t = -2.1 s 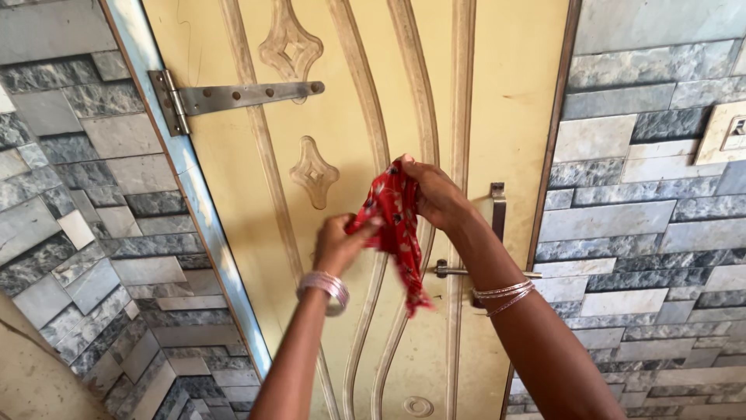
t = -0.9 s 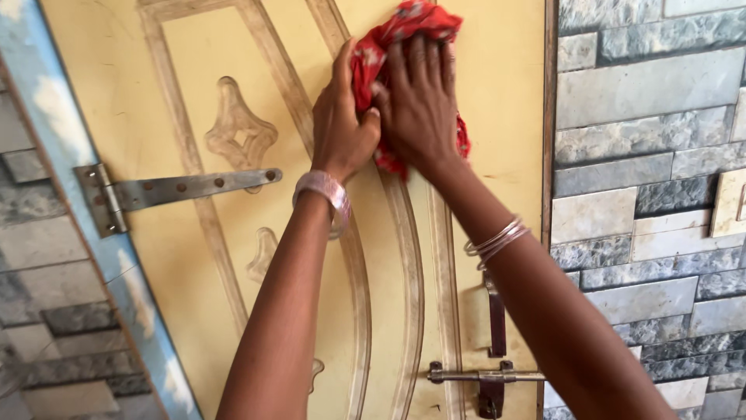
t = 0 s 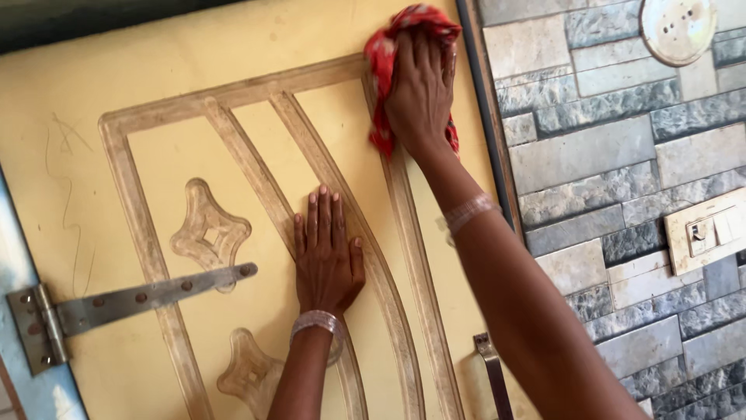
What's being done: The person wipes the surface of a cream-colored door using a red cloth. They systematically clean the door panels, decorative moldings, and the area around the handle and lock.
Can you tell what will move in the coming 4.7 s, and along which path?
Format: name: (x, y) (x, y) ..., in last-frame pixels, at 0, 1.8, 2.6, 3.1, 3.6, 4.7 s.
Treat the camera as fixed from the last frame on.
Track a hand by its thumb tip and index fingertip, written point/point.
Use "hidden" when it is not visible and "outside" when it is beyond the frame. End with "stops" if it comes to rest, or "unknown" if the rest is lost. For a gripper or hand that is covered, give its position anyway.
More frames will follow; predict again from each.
red patterned cloth: (396, 47) hidden (386, 16) (237, 64) outside (285, 38)
left hand: (353, 238)/(333, 194) (344, 240)/(321, 196) (296, 194)/(247, 146) (299, 193)/(226, 138) (297, 187)/(205, 151) (290, 191)/(200, 161)

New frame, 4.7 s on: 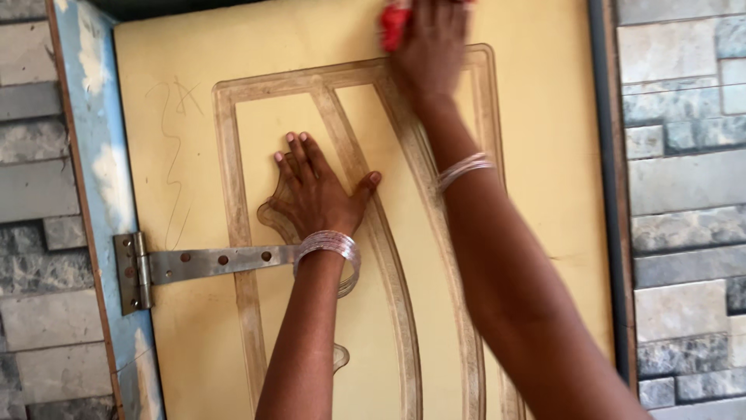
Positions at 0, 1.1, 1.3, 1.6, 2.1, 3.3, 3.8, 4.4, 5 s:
red patterned cloth: (397, 23) (261, 42) (212, 50) (273, 32) (151, 48) (168, 55) (120, 94) (141, 207) (187, 63)
left hand: (381, 177)/(301, 135) (269, 182)/(225, 137) (272, 182)/(207, 138) (263, 202)/(201, 139) (250, 215)/(187, 147) (254, 218)/(181, 157) (233, 222)/(168, 175) (247, 250)/(206, 240) (252, 247)/(213, 234)
right hand: (401, 23)/outside (272, 58)/(281, 16) (224, 70)/(213, 32) (284, 40)/(294, 8) (150, 82)/(149, 50) (172, 72)/(168, 48) (122, 117)/(116, 93) (147, 229)/(144, 212) (186, 101)/(183, 80)

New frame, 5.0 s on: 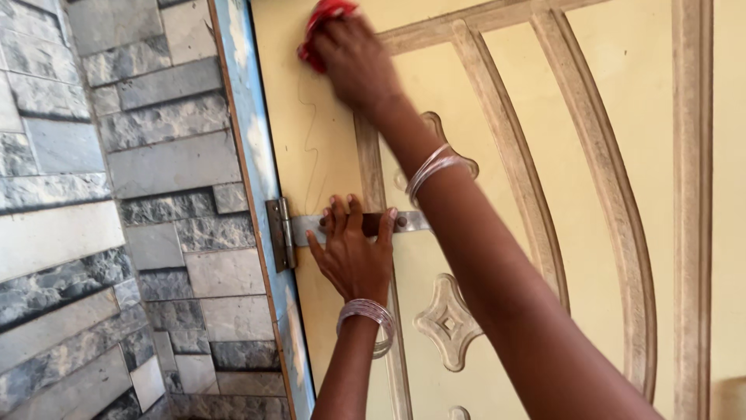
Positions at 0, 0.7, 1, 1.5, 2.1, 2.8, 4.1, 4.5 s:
red patterned cloth: (323, 26) (357, 97) (360, 51) (378, 180) (440, 52) (421, 16) (474, 134) (406, 33)
left hand: (391, 211)/(352, 198) (353, 215)/(334, 196) (353, 216)/(340, 196) (358, 209)/(344, 190) (403, 190)/(350, 175) (406, 190)/(382, 150) (405, 193)/(375, 156) (402, 195)/(374, 159)
right hand: (321, 66)/(318, 45) (354, 130)/(350, 101) (351, 101)/(351, 61) (375, 218)/(371, 184) (447, 74)/(441, 51) (408, 71)/(404, 43) (461, 159)/(461, 140) (395, 94)/(391, 54)

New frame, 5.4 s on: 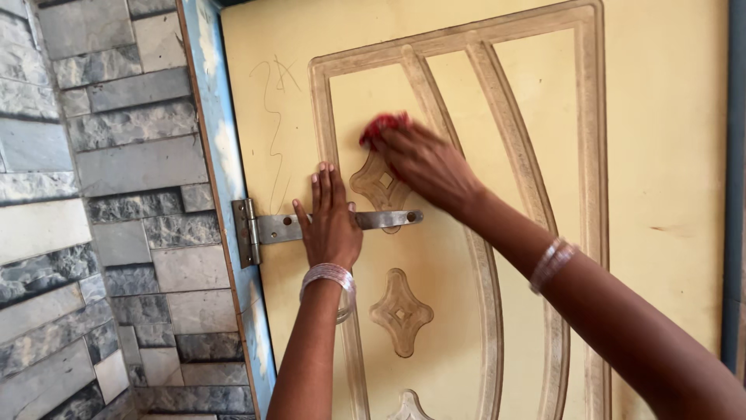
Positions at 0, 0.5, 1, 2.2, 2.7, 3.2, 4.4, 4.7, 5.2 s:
red patterned cloth: (384, 128) (399, 46) (459, 169) (479, 78) (495, 229) (457, 110) (487, 73) (543, 69) (539, 206)
left hand: (348, 206)/(329, 165) (420, 198)/(332, 165) (405, 191)/(400, 128) (436, 181)/(422, 125) (434, 189)/(449, 137) (480, 168)/(455, 131) (498, 194)/(460, 135) (494, 193)/(469, 127) (494, 174)/(514, 124)
right hand: (391, 169)/(369, 139) (398, 85)/(389, 42) (442, 217)/(446, 163) (475, 122)/(471, 75) (493, 207)/(483, 183) (462, 84)/(460, 57) (506, 46)/(495, 26) (559, 42)/(549, 20) (546, 204)/(550, 152)

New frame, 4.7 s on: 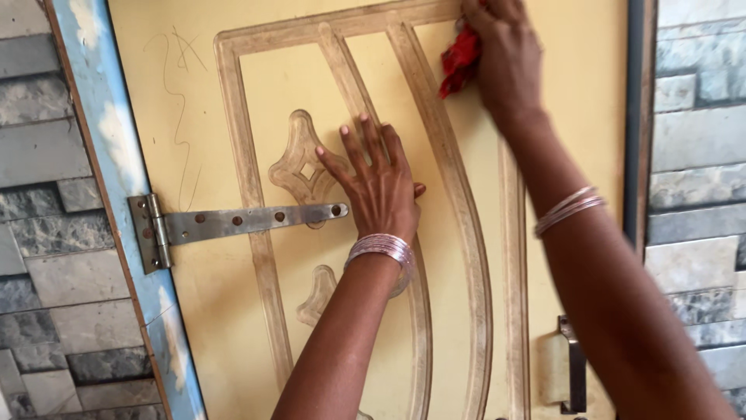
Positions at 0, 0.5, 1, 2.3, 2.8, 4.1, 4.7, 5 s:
red patterned cloth: (460, 58) (459, 200) (483, 50) (479, 206) (449, 288) (470, 74) (476, 8) (472, 56)
left hand: (418, 187)/(390, 118) (418, 167)/(435, 115) (406, 171)/(430, 114) (434, 96)/(436, 110) (433, 100)/(434, 114) (449, 148)/(436, 119) (458, 123)/(458, 108) (439, 111)/(429, 98)
right hand: (475, 30)/(465, 7) (465, 198)/(467, 145) (500, 47)/(482, 10) (523, 104)/(509, 114) (435, 251)/(449, 242) (449, 113)/(446, 72) (467, 46)/(464, 2) (449, 98)/(456, 61)

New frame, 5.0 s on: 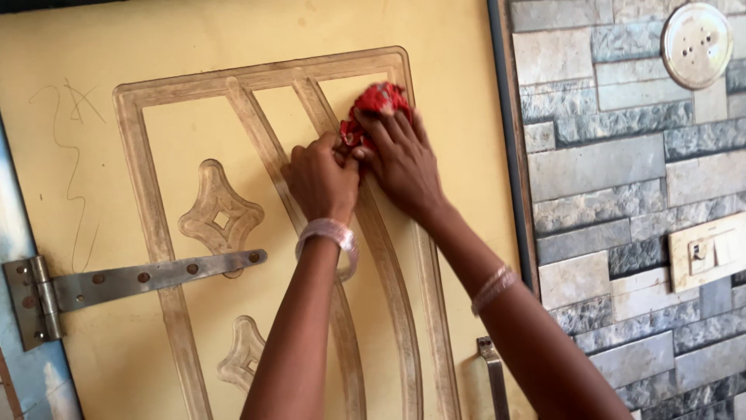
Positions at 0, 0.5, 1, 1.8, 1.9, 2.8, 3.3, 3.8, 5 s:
red patterned cloth: (375, 111) (398, 98) (413, 43) (452, 22) (466, 28) (452, 123) (443, 133) (484, 179) (399, 241)
left hand: (353, 158)/(342, 147) (360, 182)/(343, 126) (361, 178)/(337, 121) (361, 177)/(337, 121) (362, 176)/(338, 125) (376, 204)/(384, 154) (395, 214)/(377, 165) (403, 224)/(377, 177) (348, 244)/(341, 194)
right hand: (359, 147)/(362, 114) (388, 127)/(396, 97) (388, 66)/(401, 46) (457, 35)/(456, 1) (456, 59)/(461, 22) (432, 151)/(435, 110) (426, 159)/(423, 119) (457, 204)/(469, 166) (385, 269)/(376, 235)

